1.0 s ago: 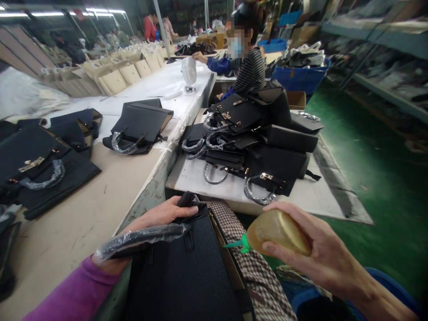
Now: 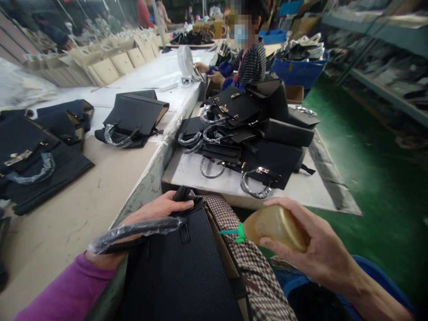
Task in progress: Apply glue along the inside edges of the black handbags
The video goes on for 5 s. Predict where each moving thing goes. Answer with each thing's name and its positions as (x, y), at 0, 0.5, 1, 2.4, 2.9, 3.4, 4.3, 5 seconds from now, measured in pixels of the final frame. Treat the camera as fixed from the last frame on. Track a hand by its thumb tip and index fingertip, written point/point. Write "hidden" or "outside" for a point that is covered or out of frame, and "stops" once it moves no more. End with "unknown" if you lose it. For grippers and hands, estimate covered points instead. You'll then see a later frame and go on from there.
amber glue bottle with green nozzle: (274, 229) (271, 237) (286, 242) (261, 236) (277, 223) (256, 230) (260, 245) (288, 220)
black handbag with plastic-wrapped handles: (181, 266) (181, 268) hidden (173, 260) (173, 241) (175, 262) (174, 274) (165, 231)
right hand: (262, 233)/(266, 206) (261, 242)/(266, 211) (274, 249)/(270, 222) (254, 236)/(254, 220) (275, 220)/(275, 210) (248, 233)/(252, 216) (253, 246)/(254, 228) (289, 217)/(284, 211)

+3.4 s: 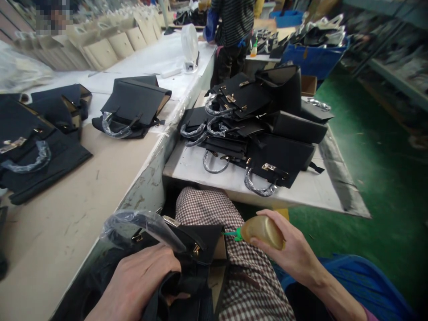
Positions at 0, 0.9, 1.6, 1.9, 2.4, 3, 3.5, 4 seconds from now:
amber glue bottle with green nozzle: (261, 232) (265, 247) (298, 224) (275, 223) (259, 225) (264, 227) (268, 242) (277, 272)
black handbag with plastic-wrapped handles: (175, 266) (174, 279) (165, 231) (176, 240) (176, 246) (178, 248) (180, 252) (179, 253)
left hand: (180, 282)/(175, 294) (180, 298)/(179, 314) (152, 224)/(149, 237) (184, 255)/(176, 268) (187, 283)/(184, 292) (186, 281)/(184, 296) (183, 284)/(185, 294) (180, 282)/(183, 295)
right hand: (253, 234)/(257, 216) (257, 248)/(258, 228) (301, 221)/(294, 213) (276, 220)/(278, 211) (252, 226)/(255, 214) (258, 222)/(261, 221) (261, 235)/(259, 235) (274, 265)/(263, 253)

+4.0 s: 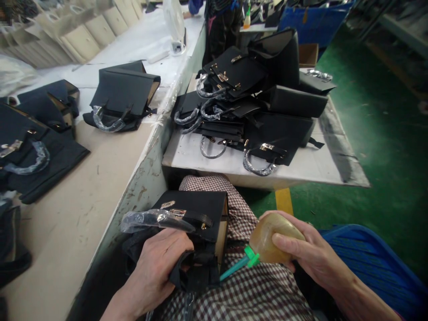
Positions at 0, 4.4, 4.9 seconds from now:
amber glue bottle with green nozzle: (274, 238) (327, 204) (275, 181)
black handbag with plastic-wrapped handles: (182, 230) (60, 95) (60, 95)
black handbag with plastic-wrapped handles: (234, 71) (196, 226) (221, 218)
left hand: (185, 254)/(189, 264) (166, 193)/(165, 190) (219, 255)/(206, 200)
right hand: (271, 232)/(262, 224) (365, 173)/(293, 179) (295, 156)/(238, 170)

